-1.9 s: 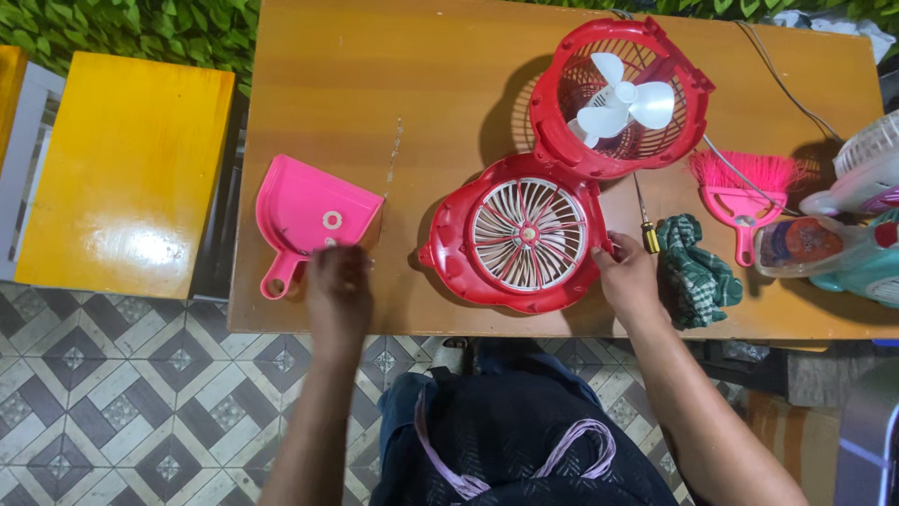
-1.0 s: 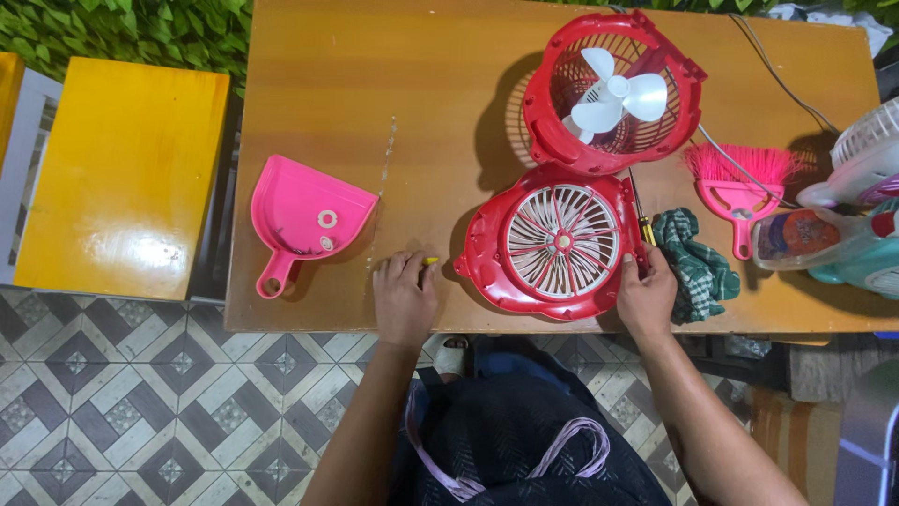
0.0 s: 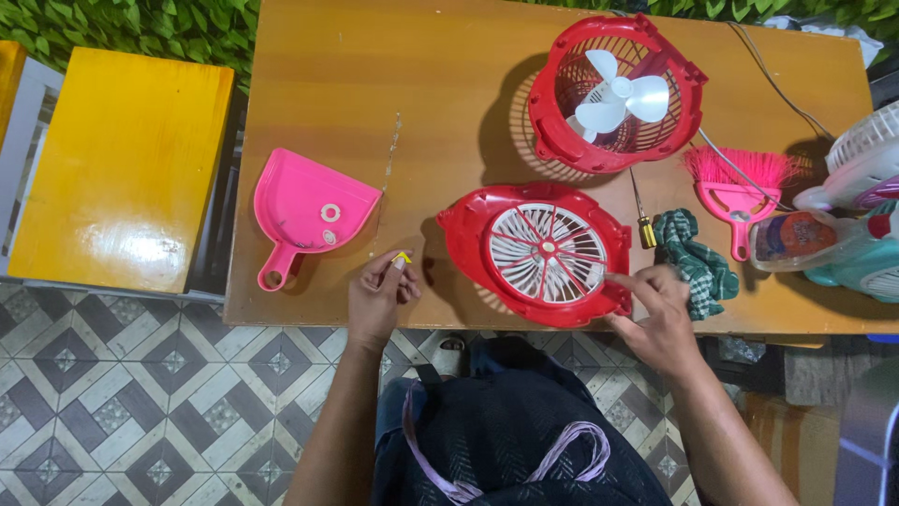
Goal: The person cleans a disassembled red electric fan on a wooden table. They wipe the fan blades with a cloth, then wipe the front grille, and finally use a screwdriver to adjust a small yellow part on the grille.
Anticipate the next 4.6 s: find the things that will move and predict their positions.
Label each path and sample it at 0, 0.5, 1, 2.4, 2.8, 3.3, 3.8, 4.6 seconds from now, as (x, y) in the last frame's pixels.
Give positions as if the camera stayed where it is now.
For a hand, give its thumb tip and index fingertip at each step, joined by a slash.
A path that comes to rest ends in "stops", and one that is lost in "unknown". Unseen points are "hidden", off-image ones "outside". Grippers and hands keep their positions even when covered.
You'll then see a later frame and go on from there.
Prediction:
red fan front cover with white grille: (541, 253) (575, 256) (538, 248) stops
small yellow plastic part: (403, 259) (403, 262) (425, 264) (478, 237) (472, 240) (475, 239) (467, 253) hidden
left hand: (400, 262)/(411, 256) (399, 265)/(409, 266) (424, 269)/(427, 253) (470, 274)/(462, 251) (466, 276)/(457, 238) (464, 269)/(435, 230) (456, 272)/(429, 233) (445, 278)/(455, 256)
right hand: (604, 316)/(611, 275) (675, 237)/(667, 231) (611, 210)/(611, 209) (485, 246)/(482, 232) (480, 248)/(480, 240) (596, 234)/(611, 222) (598, 244)/(612, 217) (620, 277)/(599, 243)

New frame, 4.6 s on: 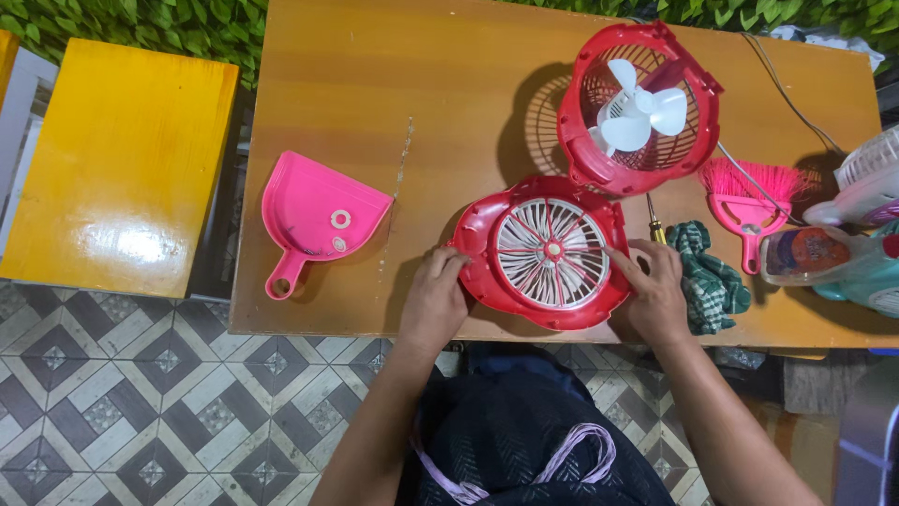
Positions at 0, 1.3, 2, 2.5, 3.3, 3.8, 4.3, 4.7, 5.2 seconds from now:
red fan front cover with white grille: (544, 253) (537, 251) (536, 251) (534, 248) (535, 248) (533, 241) (533, 239) (532, 236) (530, 229)
yellow and black screwdriver: (655, 222) (655, 218) (656, 229) (657, 229) (657, 228) (653, 231) (706, 242) (612, 222) (509, 206)
left hand: (454, 280)/(465, 258) (349, 243)/(340, 244) (475, 256)/(480, 251) (476, 254)/(474, 251) (479, 259)/(480, 253) (480, 264)/(481, 248) (456, 261)/(432, 247) (460, 256)/(452, 264) (453, 251)/(450, 255)
right hand: (629, 283)/(609, 249) (643, 232)/(657, 226) (644, 237)/(656, 234) (643, 238)/(653, 235) (641, 240)/(652, 237) (640, 239)/(651, 236) (698, 249)/(710, 243) (605, 227)/(602, 225) (512, 195)/(513, 195)

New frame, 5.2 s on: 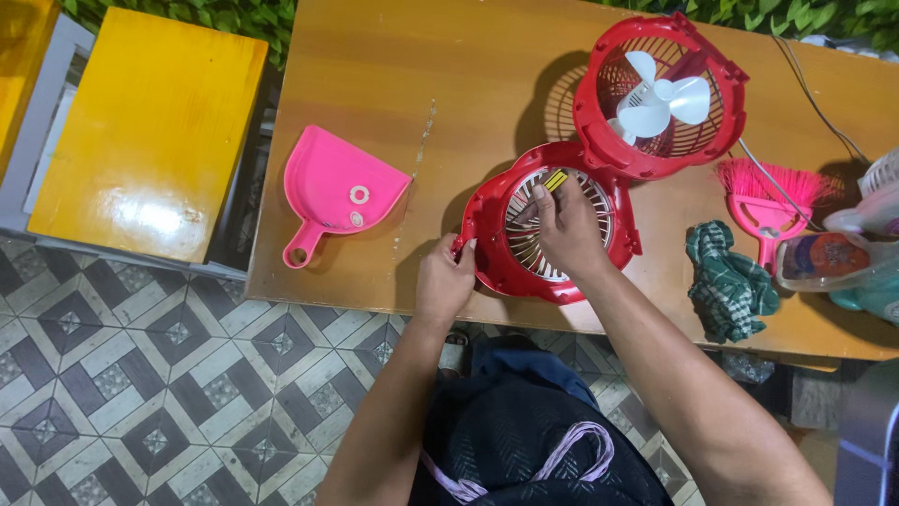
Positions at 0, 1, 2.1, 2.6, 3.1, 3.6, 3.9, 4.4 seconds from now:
yellow and black screwdriver: (542, 191) (539, 224) (506, 218) (517, 228) (512, 220) (498, 218) (493, 220) (516, 221)
right hand: (537, 186)/(537, 187) (527, 232)/(549, 223) (506, 226)/(525, 225) (511, 234)/(522, 206) (516, 231)/(534, 229) (501, 233)/(498, 204) (496, 236)/(491, 204) (513, 225)/(520, 217)

